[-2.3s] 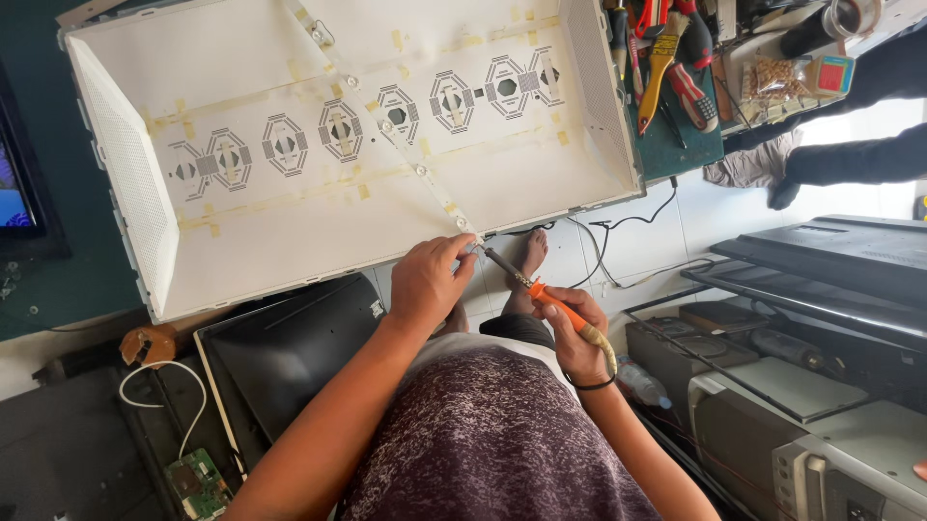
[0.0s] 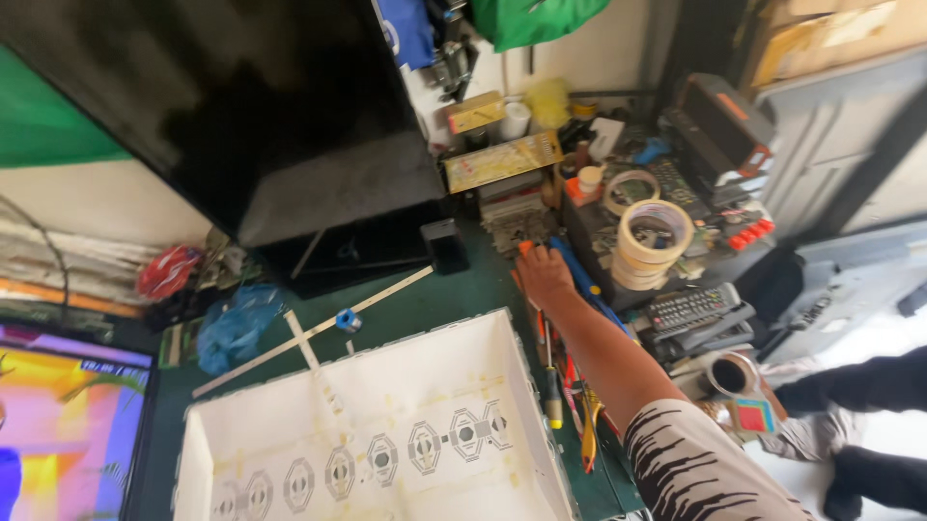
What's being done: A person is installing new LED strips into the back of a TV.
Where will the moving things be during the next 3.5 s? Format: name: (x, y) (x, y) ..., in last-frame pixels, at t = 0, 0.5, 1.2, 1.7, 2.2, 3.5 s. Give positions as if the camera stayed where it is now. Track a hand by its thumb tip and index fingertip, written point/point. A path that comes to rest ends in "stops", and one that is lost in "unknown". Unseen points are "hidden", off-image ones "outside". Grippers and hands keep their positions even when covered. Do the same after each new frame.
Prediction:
long white LED strip: (326, 388) (326, 388) (326, 388) (326, 388) (333, 445) (312, 474)
right hand: (510, 275)/(516, 262) (512, 278)/(518, 266) outside outside outside outside

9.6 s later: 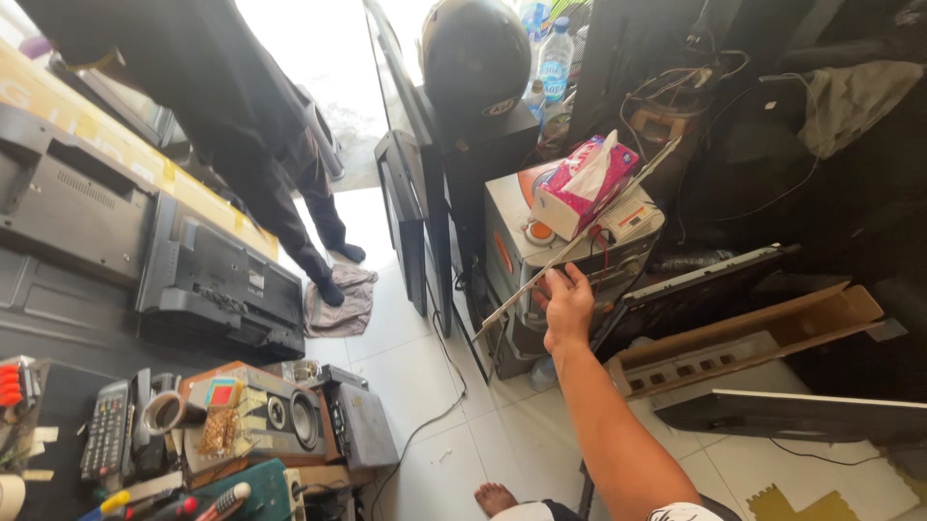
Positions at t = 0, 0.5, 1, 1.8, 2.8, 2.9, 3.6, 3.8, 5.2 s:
long white LED strip: (579, 240) (560, 257) (516, 282) hidden hidden hidden hidden hidden hidden
long white LED strip: (579, 240) (560, 257) (516, 282) hidden hidden hidden hidden hidden hidden
right hand: (552, 279)/(572, 274) (538, 273)/(561, 270) (532, 327)/(524, 336) outside outside outside outside outside outside

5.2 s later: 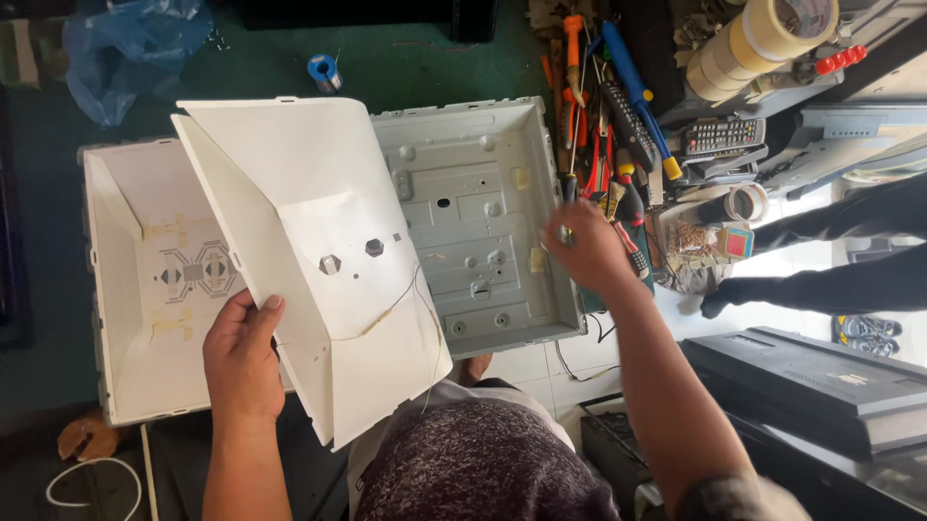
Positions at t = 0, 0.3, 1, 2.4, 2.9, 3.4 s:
white reflector sheet: (330, 263) (343, 256) (329, 258) (343, 254) (345, 253) (340, 238)
small white tape strip: (559, 232) (609, 400) hidden hidden hidden hidden
yellowish tape piece: (537, 260) (537, 260) (537, 260) (537, 269) (626, 317) (599, 412)
left hand: (277, 304)/(271, 295) (293, 292)/(294, 278) (281, 299)/(279, 289) (293, 292)/(292, 281) (304, 291)/(301, 279) (317, 272)/(312, 253)
right hand: (542, 241)/(544, 235) (621, 386)/(612, 378) (524, 258)/(529, 255) (538, 277)/(543, 273) (594, 326)/(608, 322) (584, 425)/(590, 425)

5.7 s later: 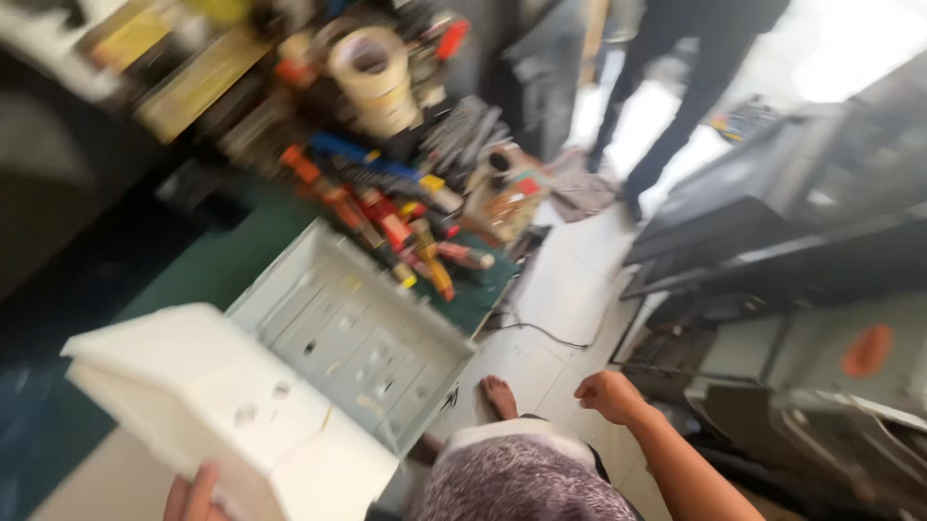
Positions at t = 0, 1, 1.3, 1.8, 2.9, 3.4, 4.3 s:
white reflector sheet: (239, 417) (217, 450) (207, 457) (208, 457) hidden (229, 435) (217, 431)
left hand: (216, 466)/(218, 469) (197, 493)/(201, 474) (192, 489)/(197, 477) (193, 486)/(198, 474) unknown
right hand: (582, 411)/(581, 408) (363, 289)/(363, 286) (360, 284)/(360, 280) (376, 302)/(373, 292) (442, 434)/(432, 434) (457, 466)/(448, 472) (529, 351)/(522, 343)

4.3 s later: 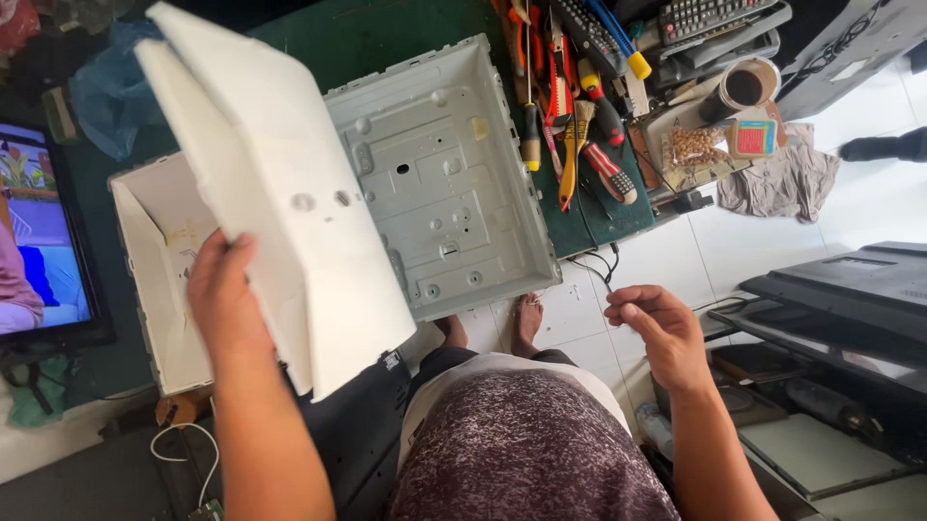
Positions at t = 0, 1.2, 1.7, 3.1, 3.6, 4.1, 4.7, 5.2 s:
white reflector sheet: (297, 210) (311, 231) (314, 234) (328, 228) stops
left hand: (254, 246)/(243, 230) (341, 299)/(316, 255) (270, 286)/(235, 250) (308, 300)/(284, 260) (252, 280)/(246, 268) (259, 274)/(242, 266) (248, 268)/(243, 258) (298, 342)/(305, 341)
right hand: (629, 317)/(624, 304) (383, 284)/(371, 238) (387, 255)/(394, 194) (378, 238)/(384, 193) (382, 298)/(381, 257) (415, 298)/(419, 273) (425, 305)/(426, 280) (485, 245)/(493, 238)

